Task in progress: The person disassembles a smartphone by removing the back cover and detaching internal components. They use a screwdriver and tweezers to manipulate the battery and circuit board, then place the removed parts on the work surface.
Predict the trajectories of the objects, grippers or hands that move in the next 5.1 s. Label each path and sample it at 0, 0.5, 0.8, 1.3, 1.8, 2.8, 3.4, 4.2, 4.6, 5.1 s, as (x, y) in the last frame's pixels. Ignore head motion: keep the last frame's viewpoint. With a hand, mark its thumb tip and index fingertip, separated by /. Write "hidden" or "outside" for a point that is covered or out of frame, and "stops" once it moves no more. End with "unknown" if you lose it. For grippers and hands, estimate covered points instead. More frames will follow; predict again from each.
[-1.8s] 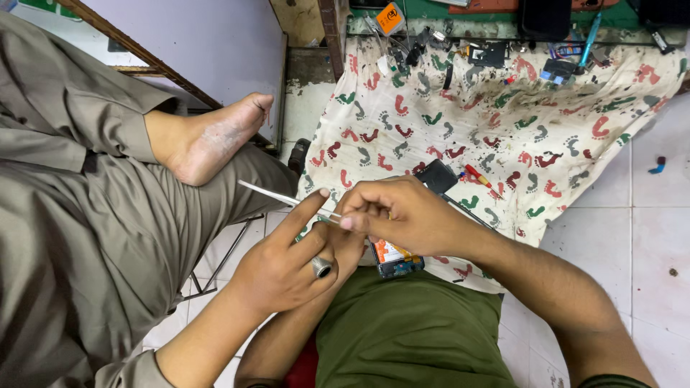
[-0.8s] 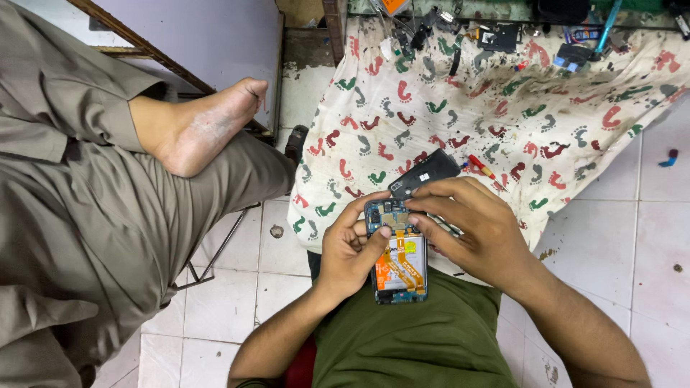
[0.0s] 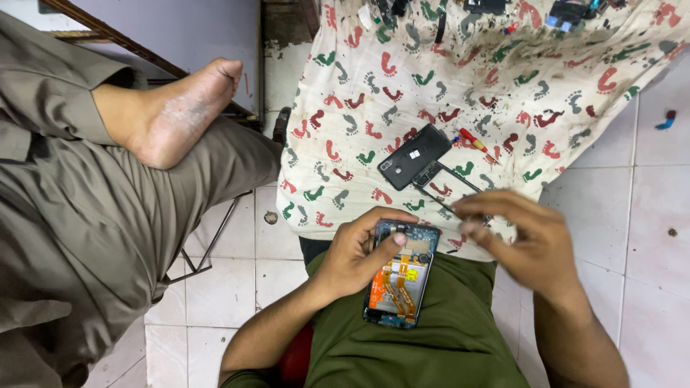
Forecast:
opened smartphone with exposed battery: (401, 274) (390, 272) (390, 272) (386, 270) (389, 267) (393, 271) (398, 287) (396, 290) stops
long metal tweezers: hidden hidden hidden hidden hidden (555, 198) (483, 263) (482, 289) (491, 271) (483, 302)
left hand: (401, 238)/(411, 221) (386, 233)/(394, 221) (385, 230)/(394, 220) (382, 227)/(389, 221) (387, 224)/(392, 218) (394, 231)/(401, 217) (403, 251)/(409, 228) (402, 256)/(411, 233) (406, 265)/(415, 242) (405, 262)/(413, 238)
right hand: (465, 225)/(462, 207) (498, 170)/(501, 160) (469, 175)/(469, 166) (509, 51)/(515, 58) outside (474, 220)/(481, 209) (426, 252)/(427, 240) (425, 263)/(429, 251) (436, 265)/(434, 250) (428, 272)/(431, 259)

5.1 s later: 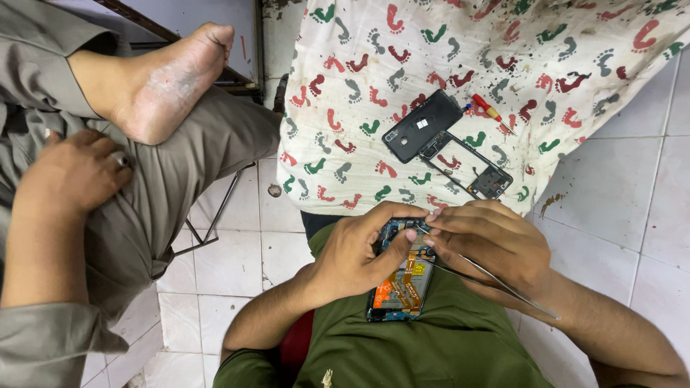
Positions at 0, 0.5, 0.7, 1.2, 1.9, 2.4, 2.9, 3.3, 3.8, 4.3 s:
opened smartphone with exposed battery: (400, 271) (402, 272) (402, 273) (409, 282) (417, 280) (416, 280) (417, 271) (413, 266) stops
long metal tweezers: (491, 280) (504, 278) (503, 282) (525, 238) (523, 213) (540, 228) (562, 237) (525, 271) (517, 282) (511, 266)
left hand: (409, 237)/(418, 212) (413, 241)/(421, 219) (413, 244)/(423, 221) (424, 258)/(434, 228) (438, 255)/(445, 229) (442, 248)/(438, 226) (431, 236)/(431, 225) (426, 235)/(426, 227) (421, 227)/(417, 215) (425, 241)/(423, 229)
right hand: (433, 247)/(437, 235) (437, 247)/(439, 237) (438, 250)/(441, 239) (451, 246)/(462, 237) (465, 242)/(467, 239) (462, 244)/(470, 238) (476, 233)/(483, 228) (449, 253)/(471, 250) (443, 261)/(453, 255) (446, 250)/(451, 242)

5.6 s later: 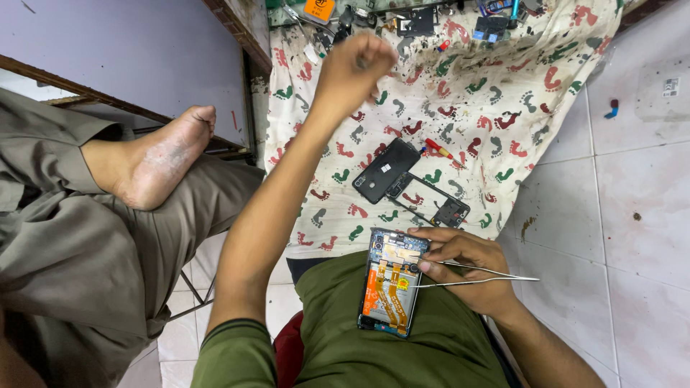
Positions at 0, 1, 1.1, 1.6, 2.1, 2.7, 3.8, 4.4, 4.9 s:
opened smartphone with exposed battery: (392, 283) (420, 349) (425, 360) (393, 295) (355, 252) (310, 232) (300, 236) stops
long metal tweezers: (477, 276) hidden hidden (503, 269) outside outside outside stops
left hand: (389, 61)/(390, 61) outside/(408, 384) (389, 360)/(408, 327) (386, 272)/(399, 252) (356, 228)/(364, 217) (303, 216)/(309, 212) (290, 214)/(281, 221) (293, 215)/(286, 216) (294, 215)/(287, 215)
right hand: (426, 267)/(433, 262) (491, 354)/(514, 350) (485, 332)/(508, 327) (447, 260)/(457, 253) (523, 35)/(519, 31) outside outside outside outside

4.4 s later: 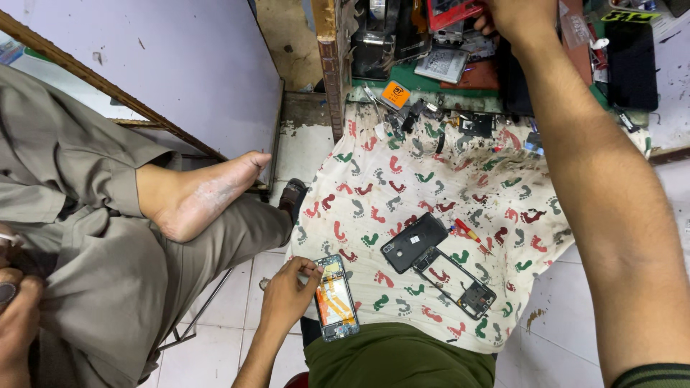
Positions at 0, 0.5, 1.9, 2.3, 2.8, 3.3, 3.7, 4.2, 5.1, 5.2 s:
small plastic box with orange label: (396, 95) (396, 95) (425, 293) (431, 287) (448, 275) (460, 279) (461, 311) (469, 318) stops
red keypad phone: (453, 9) (416, 31) hidden hidden hidden hidden hidden hidden hidden hidden
left hand: (321, 270)/(312, 269) (322, 271)/(313, 269) (421, 298)/(436, 259) (414, 278)/(436, 256) (421, 279)/(434, 243) (449, 293)/(456, 242) (440, 312)/(457, 275) (458, 331)/(465, 275) (452, 321)/(465, 281) (450, 324)/(467, 282)
right hand: outside (442, 37)/(444, 27) (438, 308)/(439, 277) (444, 307)/(434, 269) (452, 301)/(448, 263) (457, 306)/(459, 273) (483, 329)/(462, 303) (475, 342)/(465, 294) (483, 345)/(467, 294) (483, 349)/(472, 293)

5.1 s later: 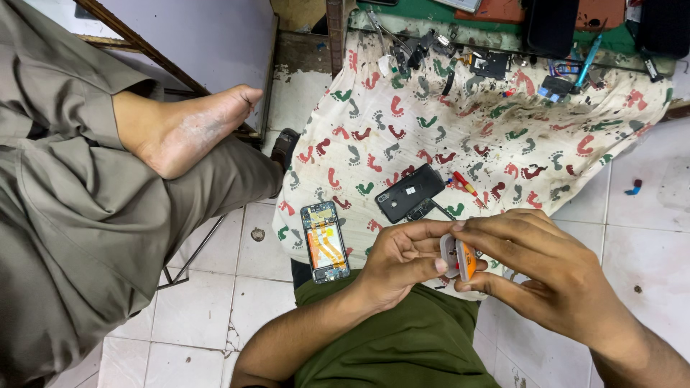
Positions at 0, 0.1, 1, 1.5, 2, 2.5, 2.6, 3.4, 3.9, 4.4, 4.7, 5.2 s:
red SIM tray: hidden hidden (457, 245) (456, 260) (455, 260) (477, 275) (472, 262) (472, 224) (478, 236) stops
small red plastic piece: hidden hidden hidden hidden hidden (461, 266) (461, 268) (463, 255) (474, 251) (487, 247) stops
left hand: (443, 262)/(460, 225) (441, 264)/(461, 226) (437, 271)/(454, 221) (438, 274)/(454, 222) (435, 273)/(452, 224) (441, 277)/(455, 226) (440, 277)/(455, 226) (443, 268)/(450, 220) (446, 277)/(455, 226) stops
right hand: (474, 283)/(463, 232) (473, 287)/(468, 231) (484, 270)/(469, 250) (492, 261)/(489, 238) (469, 277)/(475, 255) (482, 280)/(493, 261) (485, 267)/(495, 251) (486, 244)/(494, 237) (471, 276)/(469, 254) (500, 247)/(512, 235) (498, 241)/(505, 231) (473, 267)/(471, 250)

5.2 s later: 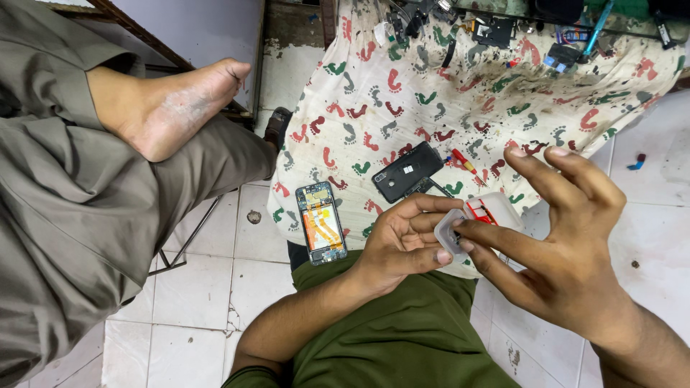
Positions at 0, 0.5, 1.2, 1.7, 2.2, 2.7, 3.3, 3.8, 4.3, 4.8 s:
opened smartphone with exposed battery: (321, 222) (321, 222) (321, 222) (321, 222) (321, 222) (321, 222) (321, 223) (332, 226) (367, 301) (378, 304)
small plastic box with orange label: (458, 230) (460, 231) (456, 200) (425, 10) hidden hidden hidden hidden hidden hidden
tiny dark phone component: hidden (502, 243) (461, 254) (455, 271) (448, 291) (439, 315) (373, 216) (424, 203) (411, 254) (417, 252)
left hand: (444, 256)/(457, 206) (444, 257)/(457, 204) (442, 216)/(455, 180) (427, 28)/(419, 6) outside (389, 52)/(394, 37) (329, 206)/(301, 185) (342, 206)/(329, 180) (397, 292)/(409, 240) (408, 295)/(415, 242)
right hand: (473, 244)/(471, 227) (511, 259)/(518, 237) (471, 266)/(475, 253) unknown

